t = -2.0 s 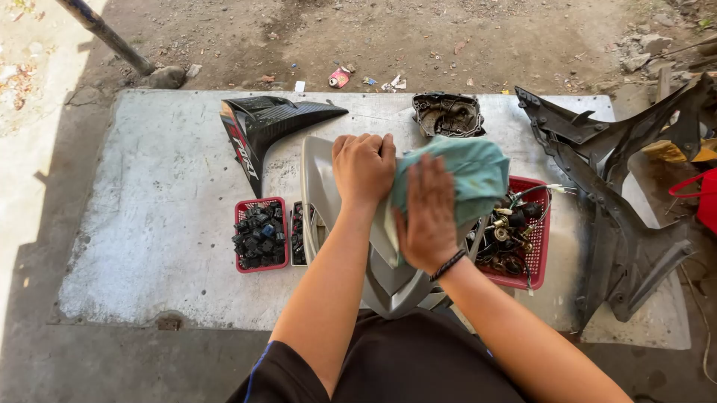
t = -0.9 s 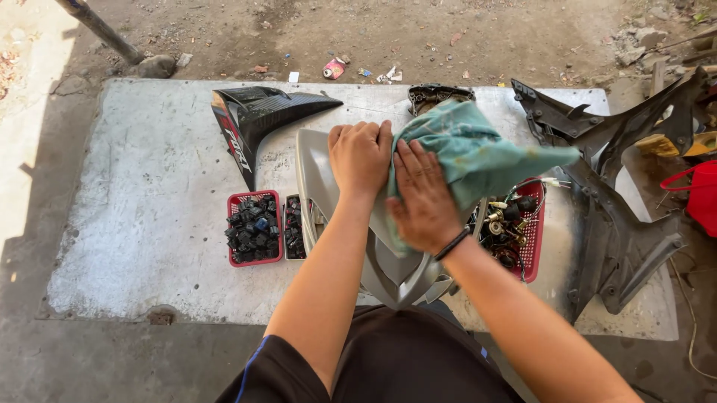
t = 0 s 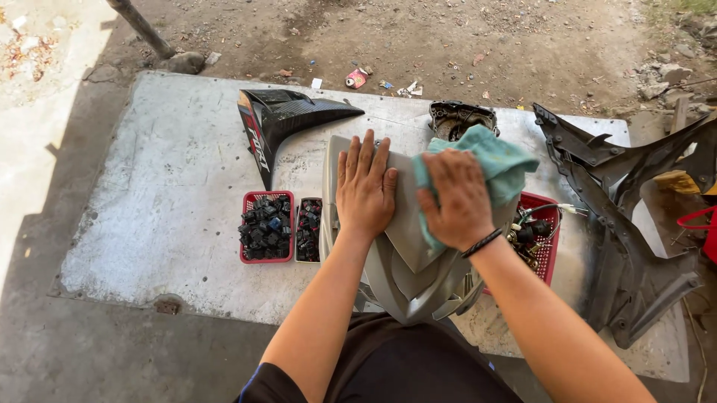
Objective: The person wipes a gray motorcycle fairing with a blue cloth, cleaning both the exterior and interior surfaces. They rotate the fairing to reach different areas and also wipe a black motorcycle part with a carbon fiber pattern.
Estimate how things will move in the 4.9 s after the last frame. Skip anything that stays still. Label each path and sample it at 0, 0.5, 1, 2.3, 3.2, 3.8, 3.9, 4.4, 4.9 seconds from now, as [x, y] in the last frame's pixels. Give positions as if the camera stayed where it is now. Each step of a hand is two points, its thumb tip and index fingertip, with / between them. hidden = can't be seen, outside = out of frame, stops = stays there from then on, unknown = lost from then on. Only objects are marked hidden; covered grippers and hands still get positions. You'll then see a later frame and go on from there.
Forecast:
gray motorcycle fairing: [409, 229] [421, 227] [421, 223] [444, 214] [462, 216] [466, 229] [466, 229] [467, 233] [460, 244]
blue-green cloth: [479, 170] [496, 172] [481, 176] [480, 175] [511, 117] [481, 144] [469, 145] [473, 153] [483, 170]
left hand: [395, 169]/[386, 139] [406, 172]/[390, 140] [413, 163]/[395, 130] [442, 181]/[403, 157] [448, 172]/[430, 174] [450, 196]/[438, 191] [456, 195]/[441, 188] [460, 202]/[443, 200] [457, 196]/[444, 198]
right hand: [416, 186]/[422, 150] [448, 158]/[455, 159] [431, 138]/[448, 162] [475, 132]/[492, 143] [544, 82]/[529, 72] [434, 166]/[430, 157] [451, 145]/[454, 135] [448, 173]/[441, 156] [469, 200]/[469, 178]

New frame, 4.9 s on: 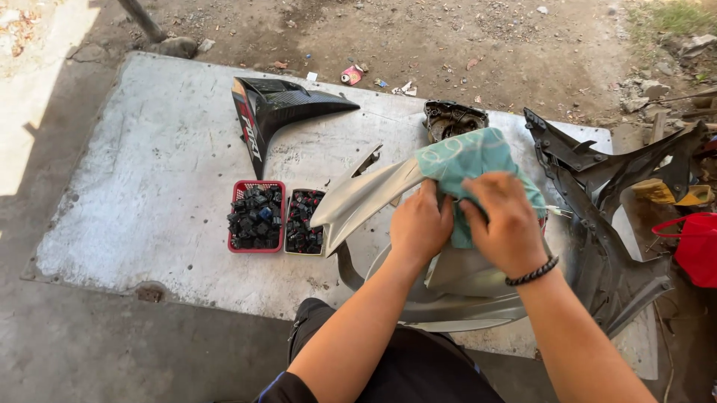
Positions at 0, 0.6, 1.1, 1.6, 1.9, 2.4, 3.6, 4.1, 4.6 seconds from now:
gray motorcycle fairing: [450, 246] [448, 248] [432, 248] [444, 233] [451, 239] [462, 243] [452, 230] [425, 235] [417, 225]
blue-green cloth: [476, 174] [466, 180] [451, 173] [443, 153] [451, 162] [447, 165] [462, 155] [451, 175] [456, 186]
left hand: [448, 198]/[435, 200] [444, 197]/[431, 203] [425, 201]/[412, 201] [434, 195]/[418, 192] [443, 207]/[427, 207] [463, 208]/[442, 216] [442, 193]/[425, 191] [423, 186]/[412, 188] [404, 185]/[388, 178]
right hand: [461, 202]/[462, 181] [473, 202]/[474, 168] [439, 215]/[427, 184] [463, 170]/[464, 138] [433, 168]/[430, 157] [429, 163]/[432, 161] [483, 156]/[490, 136] [452, 221]/[452, 184] [459, 196]/[477, 164]

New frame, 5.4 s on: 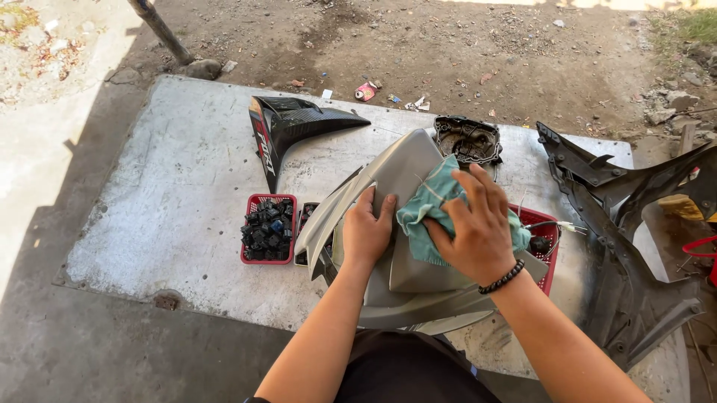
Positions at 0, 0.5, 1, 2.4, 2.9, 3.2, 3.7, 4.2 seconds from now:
gray motorcycle fairing: [403, 237] [404, 237] [401, 237] [411, 238] [406, 234] [408, 233] [404, 231] [421, 230]
blue-green cloth: [443, 213] [456, 212] [457, 225] [457, 206] [463, 231] [467, 210] [481, 223] [502, 216]
left hand: [391, 197]/[376, 191] [393, 198]/[378, 192] [394, 201]/[379, 193] [404, 199]/[393, 208] [398, 195]/[381, 187] [391, 194]/[374, 186] [388, 196]/[367, 187] [418, 192]/[395, 181]
right hand: [425, 217]/[448, 213] [416, 218]/[426, 204] [413, 285]/[416, 271] [466, 240]/[482, 204] [428, 278]/[431, 236] [466, 237]/[484, 199] [464, 255]/[491, 215] [447, 226]/[462, 190]

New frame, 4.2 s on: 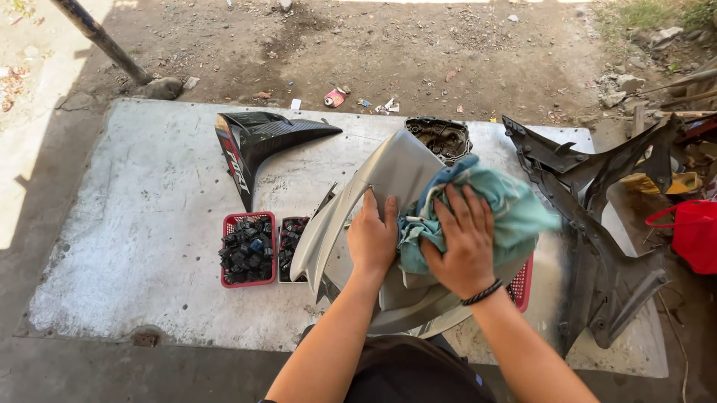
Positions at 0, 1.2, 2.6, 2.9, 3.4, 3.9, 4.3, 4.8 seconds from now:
gray motorcycle fairing: [399, 237] [400, 237] [441, 248] [445, 250] [446, 256] [448, 252] [430, 253] [413, 249]
blue-green cloth: [476, 218] [465, 222] [442, 169] [426, 177] [448, 177] [433, 165] [422, 167] [457, 212]
left hand: [392, 200]/[369, 190] [379, 196]/[360, 189] [431, 220]/[416, 210] [429, 223]/[418, 230] [436, 226]/[421, 232] [436, 224]/[417, 212] [418, 218]/[397, 208] [397, 222]/[376, 207]
right hand: [424, 232]/[435, 196] [463, 268]/[468, 209] [411, 159]/[426, 152] [380, 195]/[395, 178] [392, 184]/[401, 156] [430, 158]/[446, 140] [441, 188]/[450, 151] [450, 245]/[479, 205]

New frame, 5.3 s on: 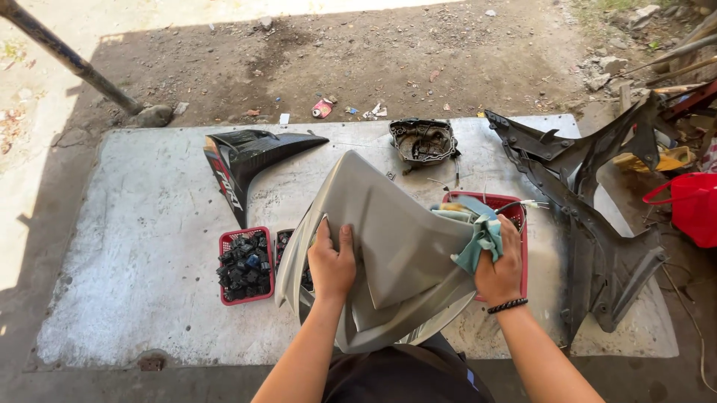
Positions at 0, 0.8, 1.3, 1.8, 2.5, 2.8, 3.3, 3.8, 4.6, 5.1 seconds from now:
gray motorcycle fairing: [387, 255] [369, 257] [355, 262] [347, 266] [360, 267] [366, 265] [362, 260] [355, 284] [348, 297] [348, 309]
blue-green cloth: [476, 232] [468, 227] [439, 267] [435, 267] [438, 263] [448, 258] [442, 252] [400, 279] [401, 287] [424, 275]
left hand: [349, 228]/[332, 216] [309, 214]/[301, 213] [317, 200]/[286, 204] [281, 201]/[287, 222] [304, 226]/[303, 234] [318, 220]/[312, 228] [329, 225]/[304, 231] [340, 239]/[300, 198] [355, 224]/[335, 228] [337, 229]/[328, 244]
right hand: [485, 237]/[482, 221] [463, 216]/[461, 235] [424, 277]/[437, 274] [438, 258]/[429, 268] [435, 265]/[427, 252] [444, 250]/[437, 248] [450, 248]/[436, 234] [408, 280]/[406, 282] [411, 288]/[406, 284] [423, 266]/[414, 266]

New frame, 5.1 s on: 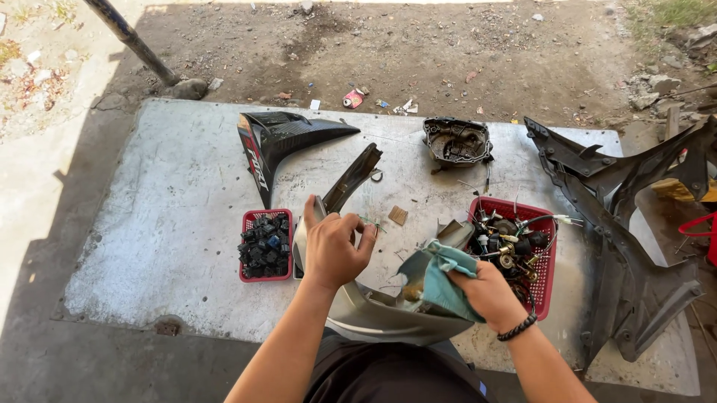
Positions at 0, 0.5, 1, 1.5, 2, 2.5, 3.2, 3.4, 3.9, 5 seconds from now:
gray motorcycle fairing: [370, 305] [376, 305] [383, 302] [376, 270] [384, 248] [400, 244] [404, 221] [403, 197] [384, 170] [362, 189]
blue-green cloth: [448, 280] [428, 276] [417, 288] [382, 241] [373, 204] [372, 197] [370, 174] [365, 157] [361, 143] [391, 200]
left hand: [369, 224]/[358, 238] [367, 244]/[362, 256] [374, 273]/[364, 285] [365, 223]/[361, 224] [356, 202]/[346, 189] [355, 199]/[354, 197] [350, 202]/[349, 186] [364, 213]/[362, 190] [356, 215]/[336, 179] [368, 252]/[357, 192]
right hand: [448, 271]/[438, 269] [433, 273]/[425, 268] [412, 283]/[409, 276] [384, 230]/[384, 228] [370, 194]/[375, 199] [369, 183]/[376, 193] [387, 182]/[382, 180] [389, 175]/[385, 172] [390, 196]/[388, 192] [395, 211]/[393, 207]

